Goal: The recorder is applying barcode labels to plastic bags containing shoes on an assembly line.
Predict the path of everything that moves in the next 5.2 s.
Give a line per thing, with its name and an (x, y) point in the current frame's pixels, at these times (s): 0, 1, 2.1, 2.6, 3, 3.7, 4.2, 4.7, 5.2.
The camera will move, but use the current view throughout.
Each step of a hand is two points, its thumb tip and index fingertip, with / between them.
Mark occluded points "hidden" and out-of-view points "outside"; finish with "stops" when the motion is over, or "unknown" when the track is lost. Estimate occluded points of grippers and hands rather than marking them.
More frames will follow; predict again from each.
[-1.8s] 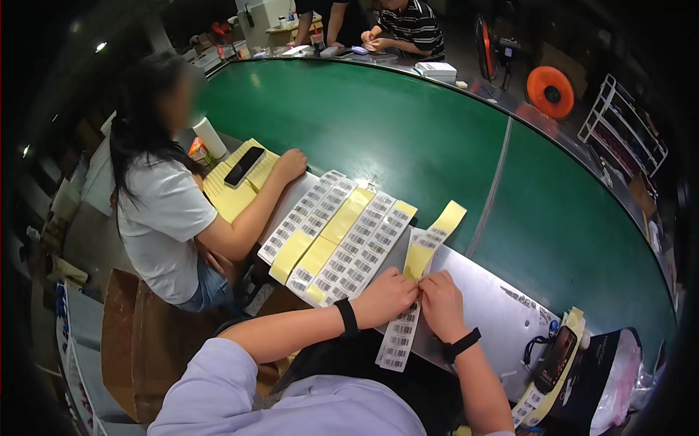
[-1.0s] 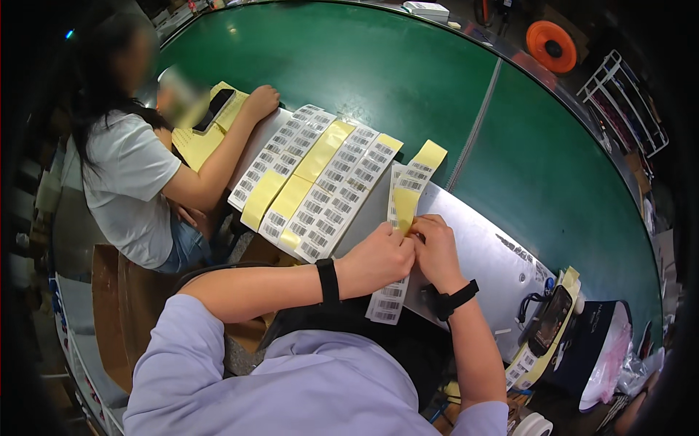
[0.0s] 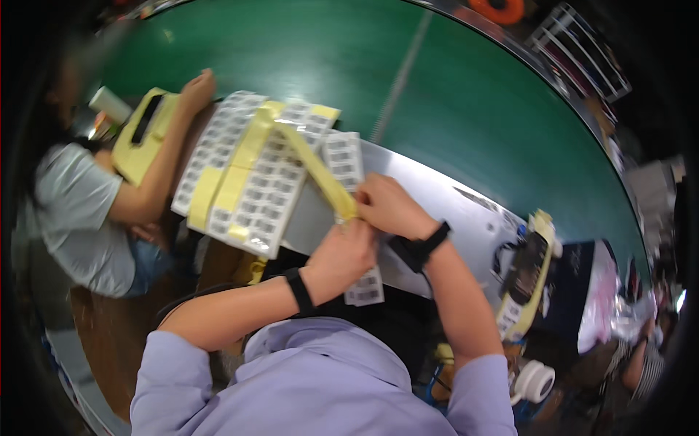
bundle of yellow-backed barcode label strips: (345, 205) (353, 203) (348, 209) (353, 208) (359, 213) stops
left hand: (357, 252)/(358, 240) (345, 258)/(350, 243) (350, 259)/(342, 215) (354, 258)/(339, 203) (349, 256)/(344, 207) (344, 257)/(345, 211) (344, 257)/(357, 200) stops
right hand: (358, 204)/(363, 203) (358, 199)/(354, 203) (366, 242)/(360, 231) (368, 246)/(363, 236) (371, 265)/(358, 247) (369, 277)/(365, 265) (381, 223)/(381, 220) (384, 225)/(386, 225) (365, 223)/(363, 218)

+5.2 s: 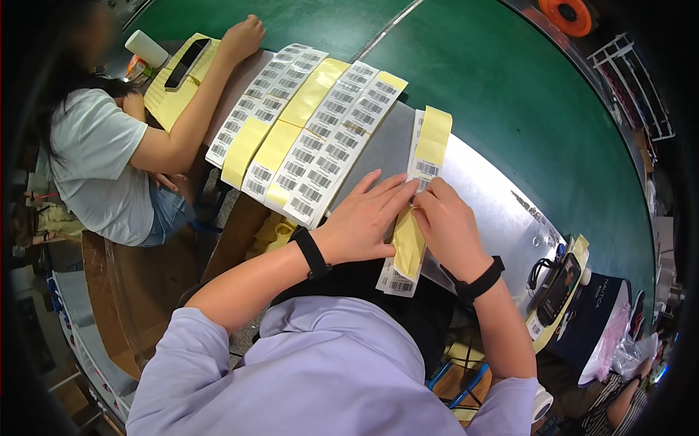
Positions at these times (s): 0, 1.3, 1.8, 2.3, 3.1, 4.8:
left hand: (395, 239)/(419, 182) (396, 239)/(417, 180) (394, 247)/(420, 199) (401, 250)/(416, 203) (397, 243)/(423, 224) (397, 244)/(424, 226)
right hand: (420, 210)/(420, 204) (421, 181)/(427, 183) (431, 170)/(432, 173) (433, 154)/(435, 156) (435, 160)/(435, 161) (441, 128)/(440, 127)

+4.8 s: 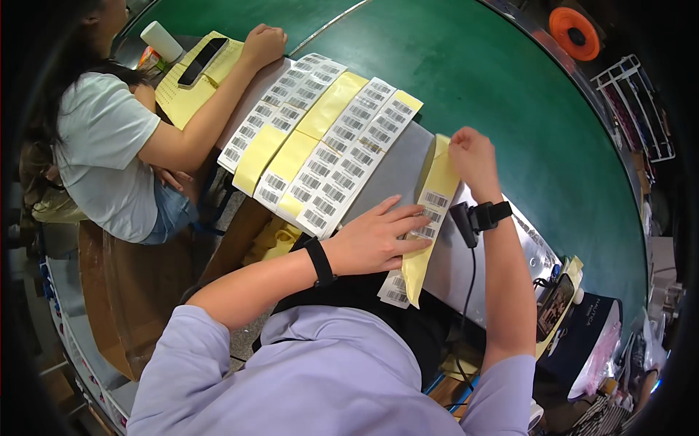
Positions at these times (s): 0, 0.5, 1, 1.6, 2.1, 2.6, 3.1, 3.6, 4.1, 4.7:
bundle of yellow-backed barcode label strips: (429, 218) (426, 216) (427, 214) (424, 216) (434, 220) (410, 210) (420, 217) (416, 220) (382, 184) (377, 172)
left hand: (401, 259)/(428, 243) (402, 259)/(428, 243) (401, 257)/(427, 243) (390, 244)/(412, 237) (424, 285)/(426, 280) (266, 263)/(254, 263) (375, 251)/(383, 256) (425, 244)/(432, 247) (389, 208)/(396, 213) (378, 190)/(384, 183)
right hand: (449, 149)/(447, 147) (435, 185)/(434, 184) (455, 195)/(451, 181) (458, 274)/(458, 262) (437, 300)/(429, 287) (394, 303)/(389, 299) (397, 299)/(386, 296) (390, 299)/(380, 301) (539, 325)/(545, 313) (562, 319)/(582, 302)

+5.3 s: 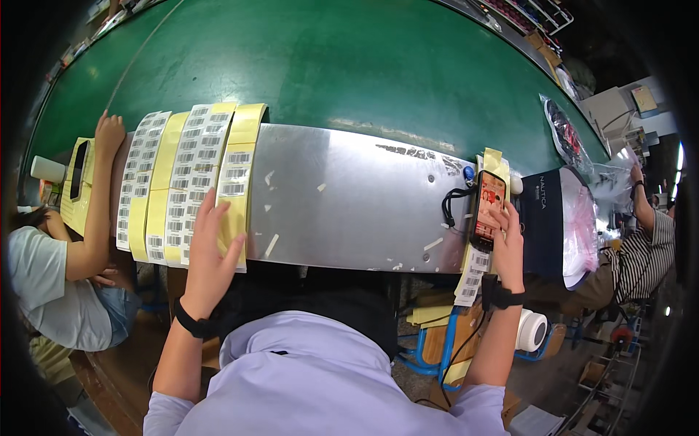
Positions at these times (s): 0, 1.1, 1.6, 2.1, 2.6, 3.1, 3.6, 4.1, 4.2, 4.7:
left hand: (236, 237)/(227, 204) (239, 276)/(237, 252) (223, 272)/(226, 250) (264, 265)/(263, 239) (292, 238)/(295, 204) stops
right hand: (501, 229)/(505, 203) (350, 250)/(346, 221) (255, 246)/(249, 212) (496, 267)/(499, 247) (501, 265)/(508, 248) (500, 258)/(507, 240) (506, 255)/(514, 238) (507, 248)/(512, 229) (508, 247)/(512, 227) (505, 234)/(513, 204)

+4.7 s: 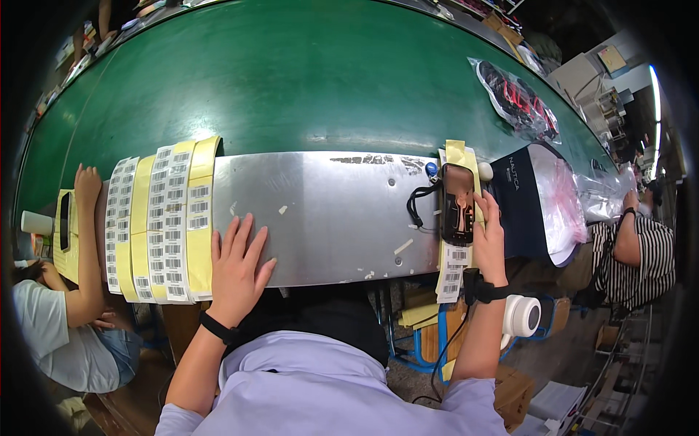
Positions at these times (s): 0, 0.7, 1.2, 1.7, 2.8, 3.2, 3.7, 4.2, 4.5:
right hand: (480, 224)/(485, 192) (478, 233)/(482, 207) (449, 225)/(481, 200) (444, 222)/(482, 193) (439, 218)/(483, 186) (432, 221)/(471, 186) (436, 217)/(468, 187) (463, 259)/(491, 240) (463, 254)/(490, 233)

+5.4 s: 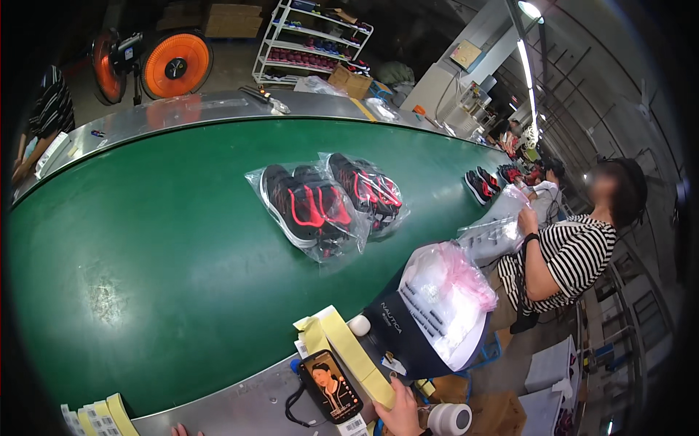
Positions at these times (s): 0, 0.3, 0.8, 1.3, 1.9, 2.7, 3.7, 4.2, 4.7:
yellow label backing strip: (356, 356) (351, 355) (355, 374) (351, 374) stops
left hand: outside/(198, 433) outside/(197, 434) outside outside (396, 427)/(392, 419) (401, 431)/(398, 422) (400, 432)/(398, 423) stops
right hand: (377, 404)/(394, 378) (376, 401)/(392, 371) (378, 388)/(395, 362) (383, 385)/(395, 360) (394, 376)/(401, 359) (392, 376)/(401, 356) (391, 378)/(398, 357) (382, 385)/(392, 358) (384, 384)/(393, 356)

